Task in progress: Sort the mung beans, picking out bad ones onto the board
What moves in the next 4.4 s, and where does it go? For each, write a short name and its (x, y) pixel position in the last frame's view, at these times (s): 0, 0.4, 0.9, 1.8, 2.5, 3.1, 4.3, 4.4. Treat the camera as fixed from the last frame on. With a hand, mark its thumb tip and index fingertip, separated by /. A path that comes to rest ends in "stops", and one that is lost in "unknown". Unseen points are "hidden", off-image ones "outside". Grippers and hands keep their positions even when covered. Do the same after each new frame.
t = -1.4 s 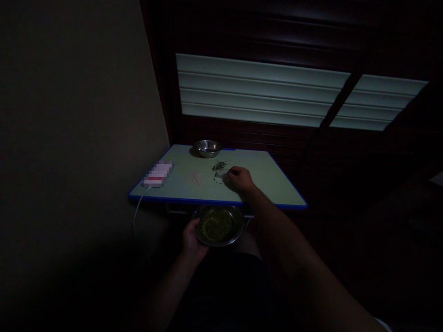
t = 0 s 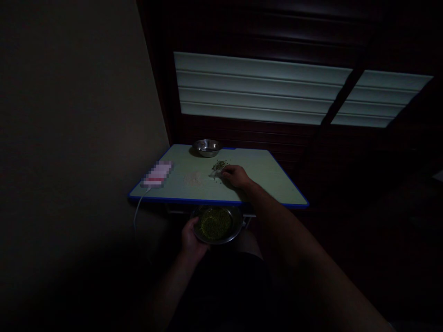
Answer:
steel bowl of mung beans: (217, 223) (218, 223) (220, 222) (219, 221) (227, 219) (218, 226) (218, 223) (220, 223)
small clear plastic scraper: (216, 173) (218, 180) (227, 177) (214, 194) (219, 180) (227, 169) (219, 172) (220, 173)
left hand: (199, 218)/(202, 210) (199, 217)/(202, 208) (202, 216)/(206, 208) (202, 213)/(207, 208) (210, 214)/(213, 209) (203, 222)/(207, 215) stops
right hand: (223, 174)/(220, 174) (225, 179)/(223, 180) (235, 178)/(233, 176) (222, 193)/(224, 195) (227, 178)/(232, 183) (233, 171)/(233, 170) (227, 173)/(224, 173) (227, 174)/(224, 174)

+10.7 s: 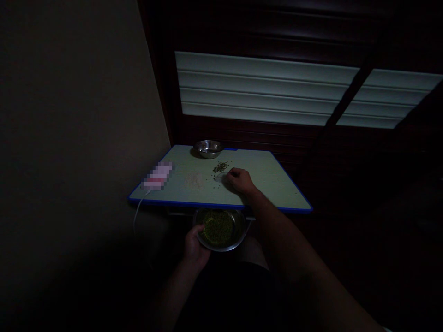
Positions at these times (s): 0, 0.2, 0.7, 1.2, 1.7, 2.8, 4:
small clear plastic scraper: (221, 177) (222, 176) (221, 176) (220, 177) (215, 180) (221, 186) (219, 188)
right hand: (228, 176)/(227, 179) (229, 175)/(227, 178) (227, 175)/(226, 178) (227, 176)/(226, 179) (220, 178)/(222, 180) (228, 189)/(227, 185) (225, 192)/(227, 189)

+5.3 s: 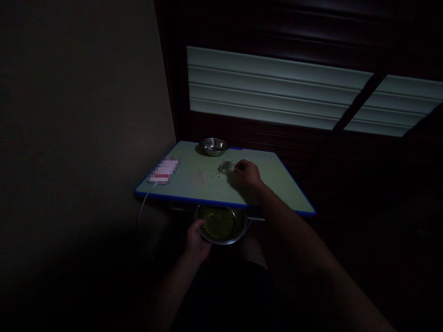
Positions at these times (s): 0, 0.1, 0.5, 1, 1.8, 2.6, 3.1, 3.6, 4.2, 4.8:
small clear plastic scraper: (229, 168) (227, 167) (222, 168) (216, 172) (214, 173) (224, 179) (224, 183) (222, 183) (230, 178) (229, 179)
right hand: (236, 171)/(235, 170) (234, 170)/(233, 169) (227, 169)/(225, 169) (223, 175)/(221, 174) (222, 175)/(219, 174) (235, 179)/(232, 178) (232, 182)/(230, 182) (231, 183)/(229, 183) (239, 178)/(236, 178) (237, 179)/(233, 178)

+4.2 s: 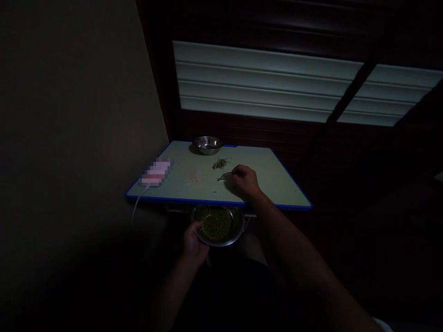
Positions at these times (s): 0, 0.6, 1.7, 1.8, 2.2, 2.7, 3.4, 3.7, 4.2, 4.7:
small clear plastic scraper: (225, 176) (224, 177) (223, 179) (223, 179) (223, 179) (219, 183) (213, 193) (225, 170) (224, 172) (224, 174)
right hand: (234, 176)/(231, 175) (232, 177)/(228, 176) (231, 178)/(228, 178) (230, 178)/(228, 179) (231, 178)/(228, 178) (224, 182)/(226, 182) (221, 196)/(222, 195) (230, 175)/(232, 175) stops

